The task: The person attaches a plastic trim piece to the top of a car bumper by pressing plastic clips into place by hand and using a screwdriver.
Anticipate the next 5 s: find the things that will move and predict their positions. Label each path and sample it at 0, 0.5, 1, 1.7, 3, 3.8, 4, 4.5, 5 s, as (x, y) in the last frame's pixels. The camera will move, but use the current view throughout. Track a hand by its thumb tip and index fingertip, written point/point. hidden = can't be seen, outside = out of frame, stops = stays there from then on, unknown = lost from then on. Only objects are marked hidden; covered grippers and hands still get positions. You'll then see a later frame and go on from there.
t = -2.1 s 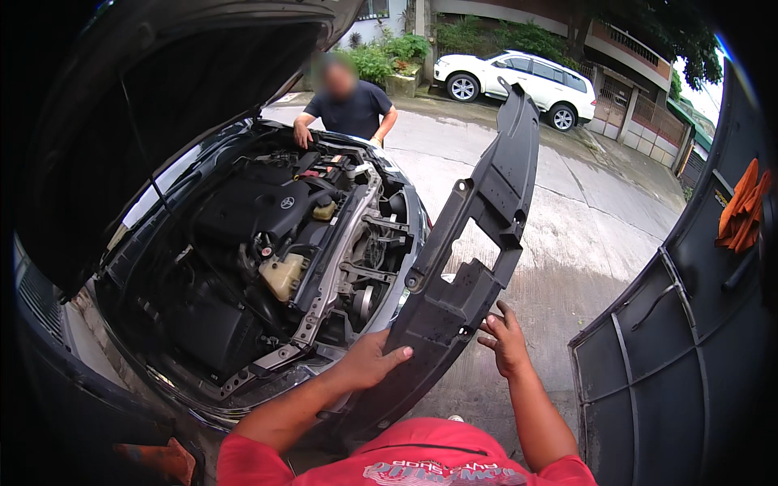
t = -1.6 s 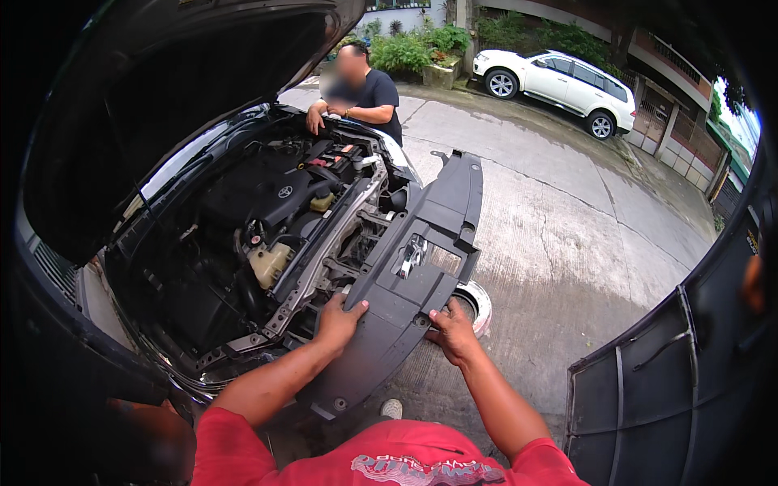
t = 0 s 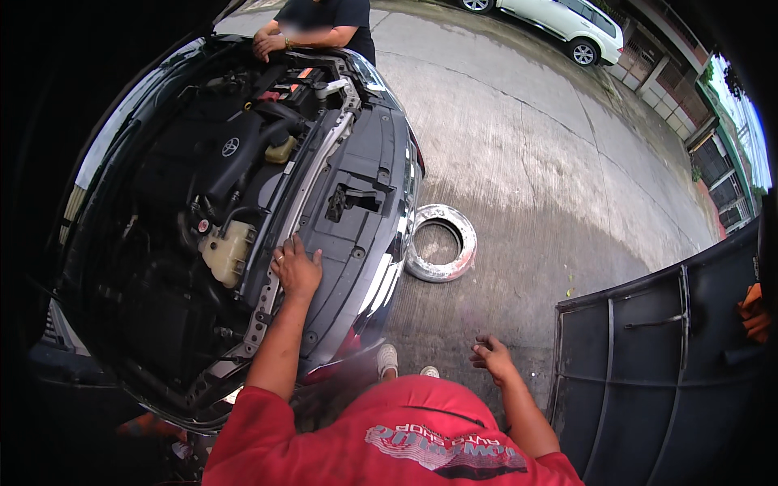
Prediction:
left hand: (317, 255)/(293, 235) (336, 269)/(306, 242) (345, 312)/(310, 289) (338, 440)/(312, 424) (144, 432)/(137, 422) (95, 244)/(92, 232) (102, 229)/(97, 219) (105, 216)/(105, 206) (115, 183)/(115, 176)
right hand: (475, 347)/(476, 338) (474, 358)/(476, 350) (486, 357)/(487, 349) (449, 370)/(450, 360) (268, 403)/(263, 392) (224, 419)/(229, 405) (214, 419)/(221, 404) (212, 421)/(217, 408) (209, 425)/(213, 413)

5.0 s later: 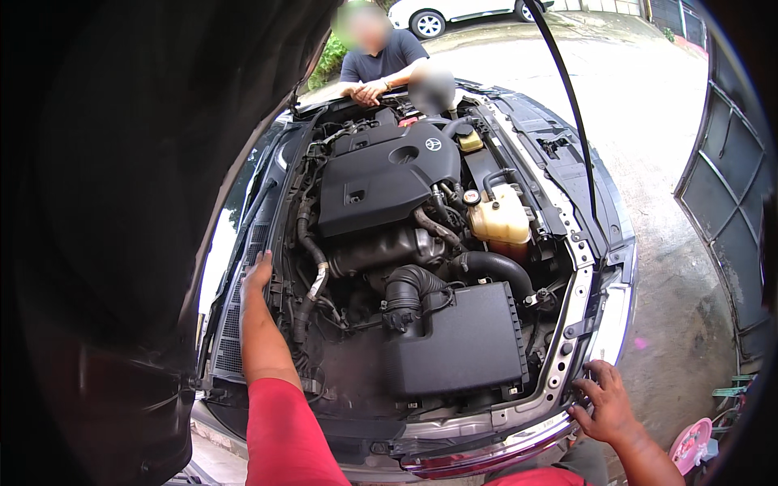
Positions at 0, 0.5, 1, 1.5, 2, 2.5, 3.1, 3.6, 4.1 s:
handful of black plastic clips: hidden hidden (261, 292) (239, 320) outside hidden hidden hidden hidden
left hand: (267, 249)/(258, 250) (260, 271)/(259, 271) (261, 291)/(261, 301) (232, 308)/(237, 310) outside/(364, 476) outside outside outside outside/(677, 476)
right hand: (574, 412)/(580, 385) (578, 406)/(582, 386) (581, 400)/(585, 378) (582, 392)/(585, 371) (398, 399)/(388, 378) (241, 271)/(240, 262) (236, 274)/(235, 269) (399, 374)/(381, 375) (720, 381)/(714, 382)

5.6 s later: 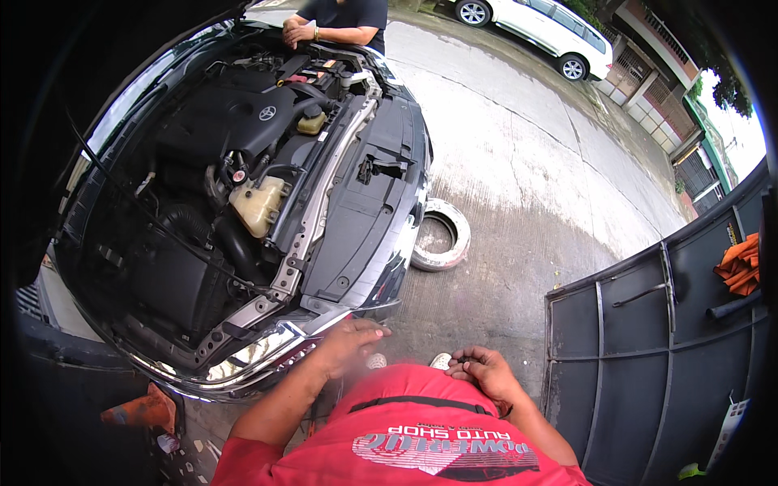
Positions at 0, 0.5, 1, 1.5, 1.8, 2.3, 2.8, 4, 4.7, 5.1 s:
small black plastic clip: hidden hidden hidden (477, 245) (459, 209) (471, 181) (410, 143) (329, 185) stops
left hand: (381, 336)/(388, 337) (439, 320)/(435, 317) (426, 288)/(422, 287) (392, 235)/(383, 231) (391, 230)/(380, 226) (392, 199)/(377, 199) (394, 204)/(377, 211) (338, 201)/(320, 207) stops
right hand: (465, 366)/(453, 358) (496, 316)/(485, 313) (503, 291)/(502, 291) (476, 242)/(476, 241) (457, 205)/(456, 202) (471, 179)/(469, 176) (409, 140)/(407, 136) (334, 180)/(328, 182) stops

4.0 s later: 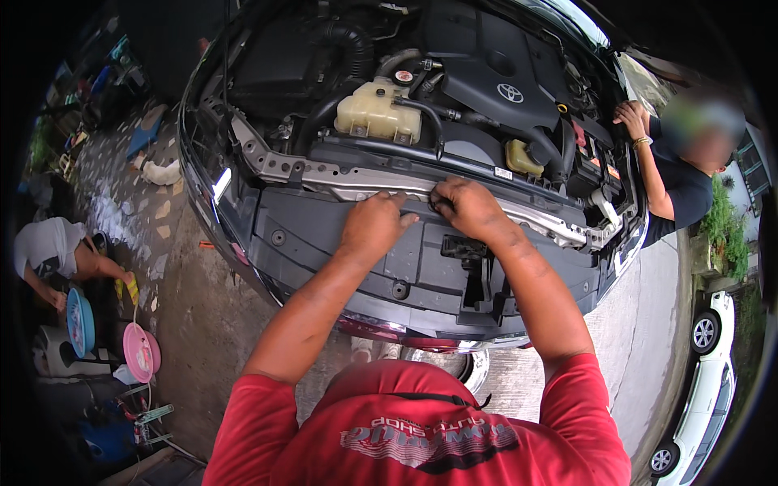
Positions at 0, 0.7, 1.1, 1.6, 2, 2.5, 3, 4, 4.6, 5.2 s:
left hand: (414, 221)/(401, 198) (413, 222)/(400, 202) (413, 219)/(400, 203) (411, 222)/(401, 200) (412, 220)/(402, 197) (414, 222)/(405, 199) (403, 221)/(394, 196) (410, 220)/(402, 198) (422, 226)/(423, 204) (422, 223)/(416, 204)
right hand: (444, 208)/(437, 199) (440, 207)/(436, 201) (443, 208)/(437, 200) (442, 204)/(433, 200) (441, 207)/(435, 200) (449, 215)/(442, 208) (426, 205)/(425, 199) (446, 205)/(437, 199) (439, 199)/(434, 195) (442, 205)/(435, 200)

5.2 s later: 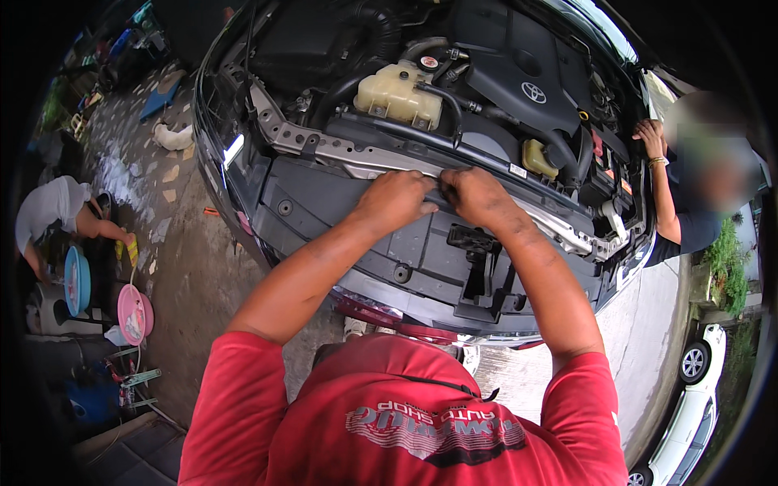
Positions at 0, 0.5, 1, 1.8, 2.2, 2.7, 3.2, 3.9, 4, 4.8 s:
handful of black plastic clips: hidden hidden (404, 193) (442, 258) (484, 258) (508, 264) hidden hidden hidden hidden
small black plastic clip: (445, 188) (439, 197) hidden hidden hidden hidden hidden (461, 198) stops
small black plastic clip: hidden hidden hidden hidden hidden (566, 277) (562, 261) (595, 241) (592, 239) (595, 231)
left hand: (431, 211)/(427, 191) (425, 212)/(422, 189) (420, 199)/(415, 185) (454, 239)/(465, 240) (499, 250)/(507, 248) (524, 257)/(526, 257) (522, 267)/(526, 245) (507, 259)/(510, 231) stops
right hand: (454, 195)/(447, 189) (444, 200)/(442, 196) (444, 218)/(443, 183) (469, 275)/(475, 259) (515, 266)/(516, 254) (566, 279)/(568, 274) (554, 272)/(556, 267) (597, 247)/(594, 239) (595, 245)/(590, 238) (594, 241)/(589, 234)

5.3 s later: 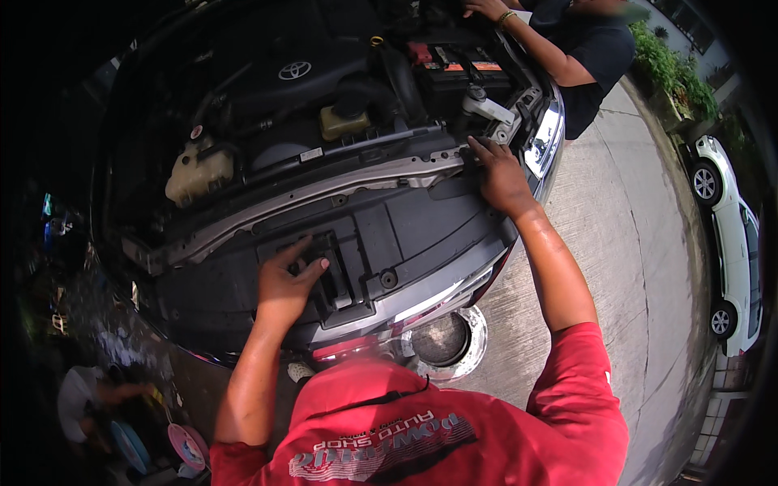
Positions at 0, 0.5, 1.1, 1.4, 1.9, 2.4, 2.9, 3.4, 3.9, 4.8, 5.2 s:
handful of black plastic clips: hidden (328, 290) (357, 301) (340, 302) (314, 304) (291, 305) hidden hidden hidden hidden hidden
small black plastic clip: hidden (340, 281) (371, 279) (390, 277) (416, 226) (406, 266) (397, 275) (404, 276) (410, 270) (417, 279) hidden
left hand: (322, 262)/(308, 240) (327, 266)/(346, 253) (360, 277)/(373, 280) (388, 276)/(393, 287) (353, 257)/(359, 257) (310, 298)/(308, 289) (324, 314)/(317, 296) (329, 316)/(324, 301) (333, 316)/(326, 309) (335, 318)/(332, 306) (316, 338)/(331, 317)
right hand: (488, 167)/(474, 136) (354, 299)/(343, 274) (378, 283)/(376, 270) (393, 280)/(389, 267) (422, 230)/(423, 218) (413, 269)/(408, 260) (403, 278)/(401, 274) (408, 278)/(404, 272) (414, 274)/(408, 265) (425, 288)/(414, 272) (336, 341)/(318, 320)

